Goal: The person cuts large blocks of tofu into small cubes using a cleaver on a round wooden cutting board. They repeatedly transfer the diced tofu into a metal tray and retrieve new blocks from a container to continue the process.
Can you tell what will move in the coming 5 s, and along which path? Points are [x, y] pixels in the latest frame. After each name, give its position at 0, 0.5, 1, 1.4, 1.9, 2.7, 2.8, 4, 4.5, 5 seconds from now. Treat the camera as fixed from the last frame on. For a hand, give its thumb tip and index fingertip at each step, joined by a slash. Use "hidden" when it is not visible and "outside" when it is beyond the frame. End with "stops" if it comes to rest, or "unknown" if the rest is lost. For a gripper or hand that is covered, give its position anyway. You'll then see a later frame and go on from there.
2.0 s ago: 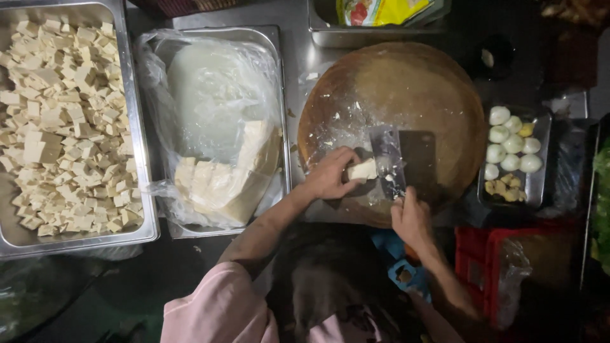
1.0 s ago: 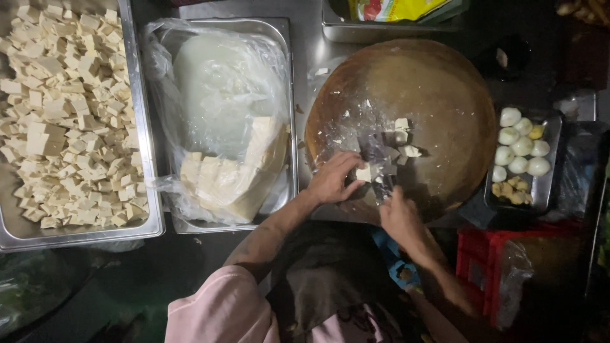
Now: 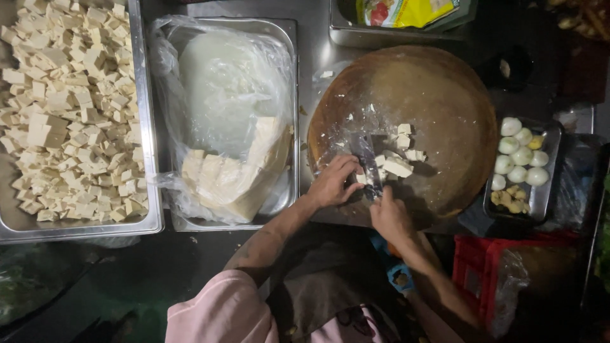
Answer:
steel cleaver with orange handle: [369, 170] [395, 165] [431, 197] [477, 211] [438, 214] [368, 199] [367, 197] [215, 132] [435, 173] [410, 163]
tofu portion in cubes: [374, 172] [388, 166] [389, 158] [388, 165] [403, 167] [385, 169] [385, 167] hidden hidden hidden
left hand: [364, 186]/[361, 172] [367, 179]/[361, 160] [430, 222]/[434, 176] [430, 232]/[439, 208] [402, 188]/[405, 157] [395, 191]/[410, 165] [394, 190]/[409, 165] [49, 89]/[17, 78] [319, 117]/[318, 81] [413, 165]/[416, 118]
right hand: [377, 204]/[383, 194] [415, 210]/[413, 188] [444, 220]/[435, 197] [481, 256]/[484, 240] [425, 242]/[423, 240] [353, 211]/[356, 211] [353, 212]/[356, 211] [241, 166]/[237, 151] [426, 196]/[440, 188] [410, 185]/[428, 172]

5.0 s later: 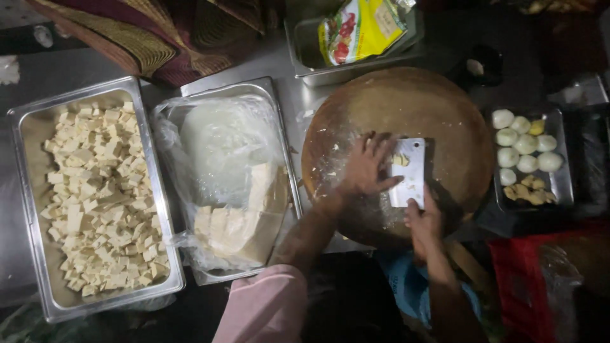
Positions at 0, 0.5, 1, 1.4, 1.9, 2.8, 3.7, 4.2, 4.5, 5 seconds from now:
steel cleaver with orange handle: [408, 178] [346, 190] [173, 192] [320, 157] [391, 175] [393, 178] [391, 179] [387, 178] [389, 180] [392, 182]
small bunch of tofu cubes: [397, 159] [326, 168] [76, 151] hidden hidden hidden hidden hidden hidden hidden
clear plastic bag of tofu blocks: [227, 186] [227, 186] [227, 186] [227, 186] [243, 181] [236, 189] [241, 189] [232, 185] stops
left hand: [405, 182]/[396, 137] [330, 175]/[316, 160] [95, 153]/[73, 154] [201, 182]/[203, 183] [226, 204]/[217, 200] [211, 225]/[206, 219] [213, 220]/[231, 206] [219, 188]/[216, 169] [232, 170]/[224, 156] [213, 172]/[199, 186]
right hand: [413, 200]/[428, 183] [349, 211]/[356, 186] [205, 211]/[192, 179] [332, 194]/[333, 158] [396, 212]/[403, 181] [389, 215]/[405, 187] [389, 215]/[401, 189] [386, 214]/[401, 186] [388, 216]/[406, 190] [390, 217]/[402, 189]

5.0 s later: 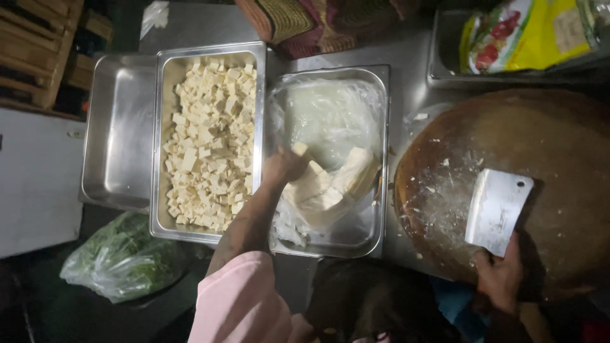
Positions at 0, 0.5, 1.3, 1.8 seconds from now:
steel cleaver with orange handle: [498, 214] [456, 183] [457, 184] [461, 179]
clear plastic bag of tofu blocks: [326, 164] [325, 159] [334, 153] [328, 147]
left hand: [310, 147]/[291, 156] [306, 169]/[298, 167] [307, 164]/[307, 168] [309, 159]/[313, 153]
right hand: [482, 251]/[508, 226] [465, 217]/[468, 200] [465, 221]/[471, 203] [469, 219]/[474, 198]

